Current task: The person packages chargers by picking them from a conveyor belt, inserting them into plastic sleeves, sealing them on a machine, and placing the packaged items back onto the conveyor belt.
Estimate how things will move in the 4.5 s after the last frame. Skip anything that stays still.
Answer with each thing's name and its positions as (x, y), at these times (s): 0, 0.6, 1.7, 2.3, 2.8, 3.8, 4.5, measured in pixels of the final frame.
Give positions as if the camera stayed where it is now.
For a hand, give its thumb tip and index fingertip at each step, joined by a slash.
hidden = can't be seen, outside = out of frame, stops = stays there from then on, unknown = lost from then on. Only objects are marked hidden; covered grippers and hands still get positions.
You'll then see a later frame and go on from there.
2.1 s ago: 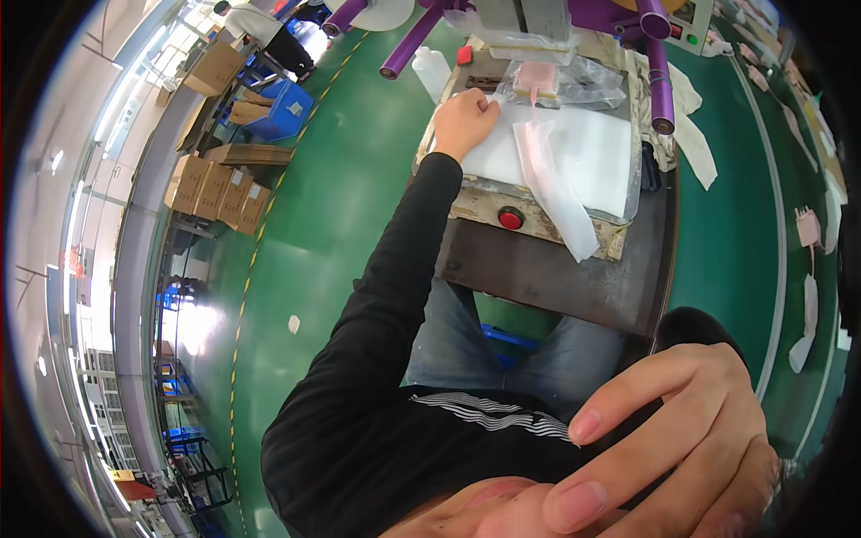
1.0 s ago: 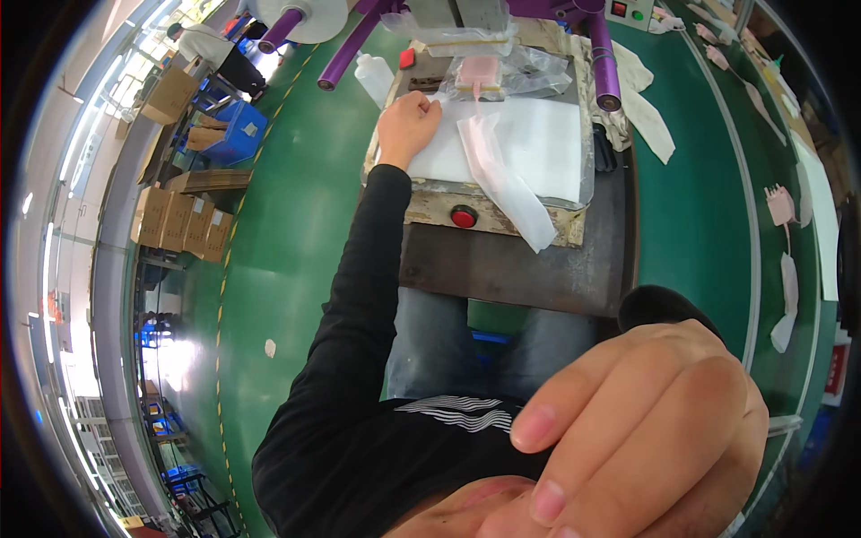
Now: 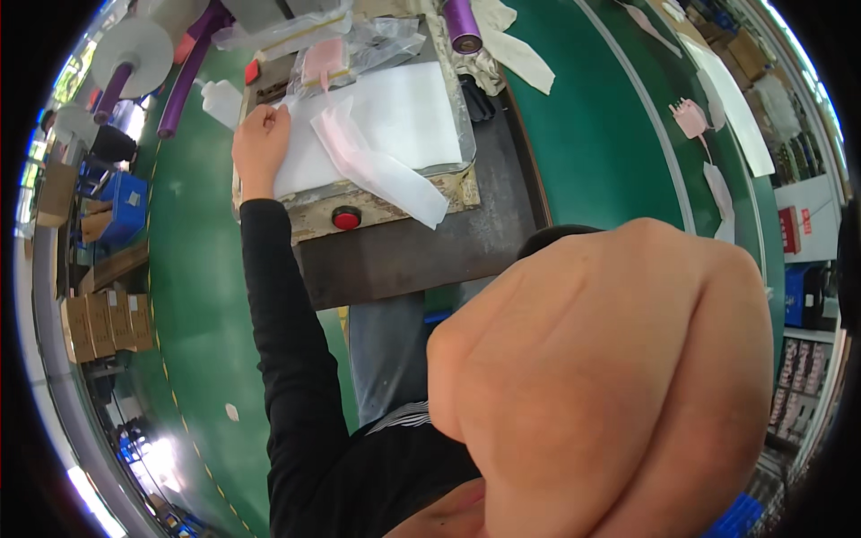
right hand: outside/(576, 522) outside/(555, 524) outside/(565, 517) outside/(560, 516) (632, 144)/(576, 155) (523, 467)/(557, 384) (532, 516)/(604, 390)

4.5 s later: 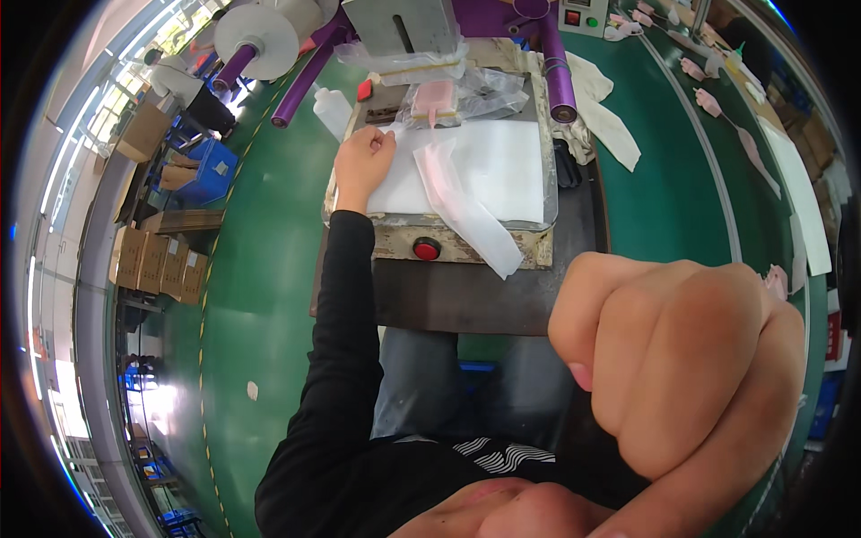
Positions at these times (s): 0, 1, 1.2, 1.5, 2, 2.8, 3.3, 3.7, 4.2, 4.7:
pink charger with sleeved cable: (433, 98) (433, 98) (433, 98) (433, 98) (433, 98) (433, 98) (433, 98) (433, 98) (433, 98) (388, 181)
pink charger with sleeved cable: (776, 282) (776, 282) (776, 282) (776, 282) (776, 282) (776, 282) (776, 282) (772, 361) (825, 366) (490, 143)
right hand: (530, 511)/(619, 406) (530, 511)/(552, 455) (535, 505)/(554, 449) (547, 480)/(560, 418) (605, 484)/(631, 426) (570, 487)/(581, 441) (576, 332)/(572, 295) (775, 357)/(786, 340) (817, 375)/(820, 347) (514, 149)/(503, 141)

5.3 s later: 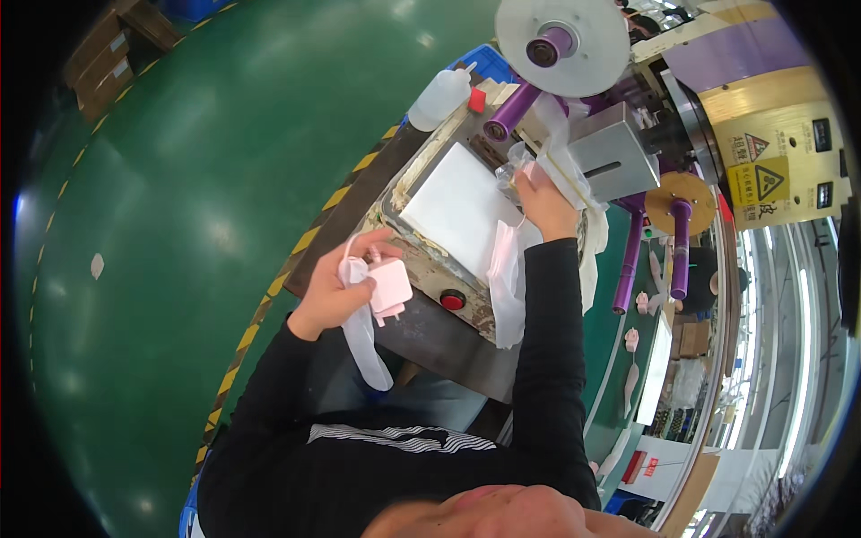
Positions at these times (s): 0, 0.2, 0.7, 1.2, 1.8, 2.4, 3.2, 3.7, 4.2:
pink charger with sleeved cable: (389, 285) (377, 268) (403, 264) (582, 422) (577, 521) outside stops
pink charger with sleeved cable: (533, 175) (535, 177) (544, 195) stops
pink charger with sleeved cable: (595, 473) (595, 473) (595, 473) (595, 473) (595, 473) (630, 478) (696, 449) (639, 377) (588, 340)
left hand: (371, 280)/(385, 229) (355, 271)/(371, 221) (370, 248)/(394, 215) (521, 442)/(573, 405) (481, 431)/(498, 418) (473, 295)/(478, 290) (503, 214)/(496, 210) (547, 276)/(552, 271) (609, 365)/(620, 337)
right hand: (519, 174)/(541, 167) (514, 174)/(544, 170) (544, 306)/(553, 298) (517, 404)/(520, 347) (559, 522)/(565, 526) (627, 476)/(624, 464) (670, 418)/(686, 422) (620, 367)/(667, 369) (601, 368)/(629, 357)

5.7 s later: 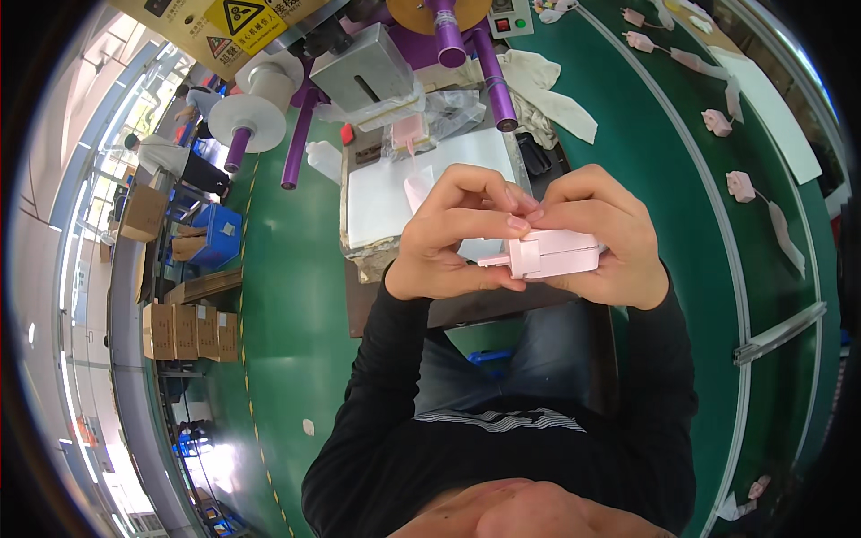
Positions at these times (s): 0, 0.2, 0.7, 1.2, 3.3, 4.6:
pink charger with sleeved cable: (409, 132) (409, 132) (409, 132) (409, 132) (355, 218) (358, 306)
pink charger with sleeved cable: (554, 253) (557, 248) (556, 193) (562, 169) (441, 120) (414, 118)
left hand: (525, 291)/(529, 231) (528, 281)/(533, 223) (535, 236)/(536, 178) (520, 200)/(508, 193) (355, 234)/(336, 209) (362, 296)/(346, 275)
right hand: (534, 267)/(539, 222) (537, 257)/(539, 215) (543, 212)/(546, 170) (538, 198)/(543, 162) (437, 135)/(453, 103) (408, 131)/(414, 99)

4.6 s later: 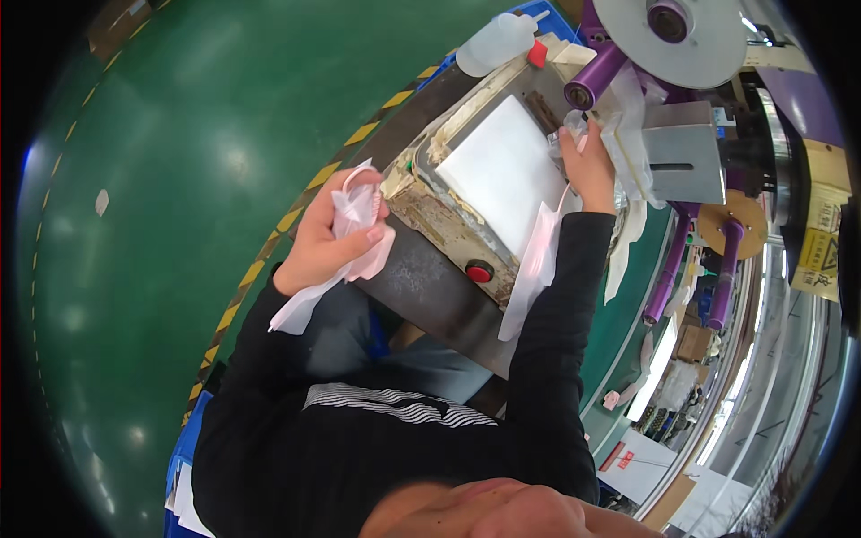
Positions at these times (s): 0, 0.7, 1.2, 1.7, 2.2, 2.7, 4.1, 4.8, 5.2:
pink charger with sleeved cable: (373, 250) (394, 245) (524, 386) outside hidden hidden hidden outside outside
pink charger with sleeved cable: (581, 139) (585, 160) (585, 160) (585, 160) (585, 160) (566, 190) (393, 219) (592, 485) (512, 516)
pink charger with sleeved cable: (608, 425) (608, 425) (608, 425) (608, 425) (568, 463) (651, 462) (587, 165) stops
left hand: (378, 233)/(376, 176) (410, 213)/(414, 170) (497, 402)/(535, 346) (508, 415)/(520, 413) (552, 190)/(552, 155) (552, 202)/(570, 182) (396, 184)/(403, 144) (566, 533)/(542, 523) outside
right hand: (562, 131)/(590, 119) (555, 319)/(568, 305) (464, 362)/(486, 289) (501, 535)/outside (558, 444)/(574, 437) (639, 463)/(651, 426) (552, 294)/(565, 287) (548, 474)/(571, 454) (519, 506)/(517, 514)

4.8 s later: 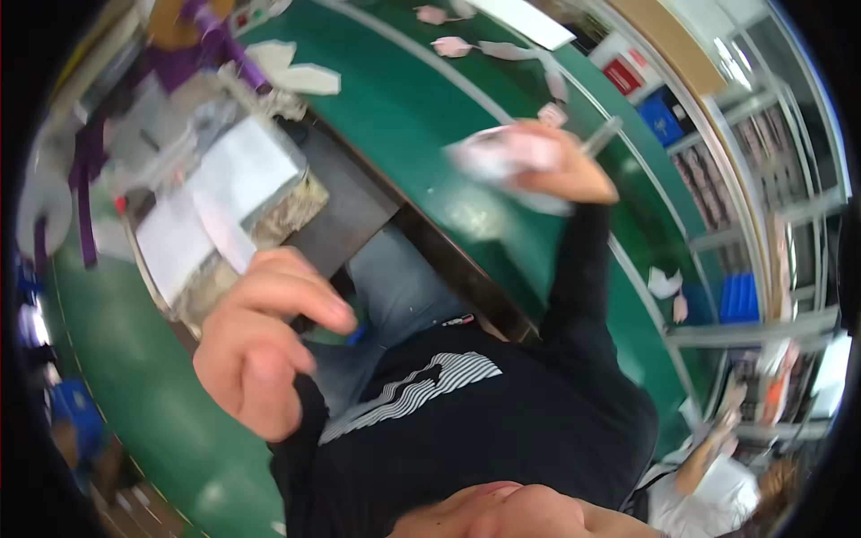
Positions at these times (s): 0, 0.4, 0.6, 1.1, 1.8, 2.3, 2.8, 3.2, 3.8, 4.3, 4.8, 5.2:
pink charger with sleeved cable: (527, 148) (646, 226) (657, 237) (657, 237) (657, 237) (657, 237) (657, 237) (657, 237) hidden hidden hidden hidden
pink charger with sleeved cable: (172, 159) (172, 159) (172, 159) (172, 159) (225, 365) (226, 327) (231, 324) (574, 130) (657, 238) hidden hidden hidden
pink charger with sleeved cable: (552, 116) (552, 116) (552, 116) (540, 29) (171, 158) (178, 153) (178, 153) (178, 153) (178, 153) (178, 153) (181, 251) (196, 370)
pink charger with sleeved cable: (451, 47) (451, 47) (451, 47) (451, 47) (451, 47) (451, 47) (451, 47) (451, 47) (451, 47) (567, 42) (276, 124) (214, 124)
left hand: (265, 361)/(320, 353) (556, 356)/(539, 333) (387, 210)/(361, 227) (232, 173)/(212, 170) (191, 365)/(164, 347) (188, 323)/(163, 319) (195, 322)/(147, 324) (397, 306)/(409, 245) (304, 242)/(298, 219) (227, 179)/(212, 190) (187, 242)/(149, 216) (182, 362)/(165, 337)
right hand: (531, 195)/(513, 154) (642, 210)/(655, 215) (588, 136)/(582, 111) (538, 48)/(526, 21) (185, 156)/(198, 119) (222, 159)/(220, 124) (289, 307)/(248, 224) (571, 177)/(576, 116) (533, 85)/(532, 62) (560, 62)/(556, 38) (269, 149)/(252, 142) (192, 152)/(201, 120)

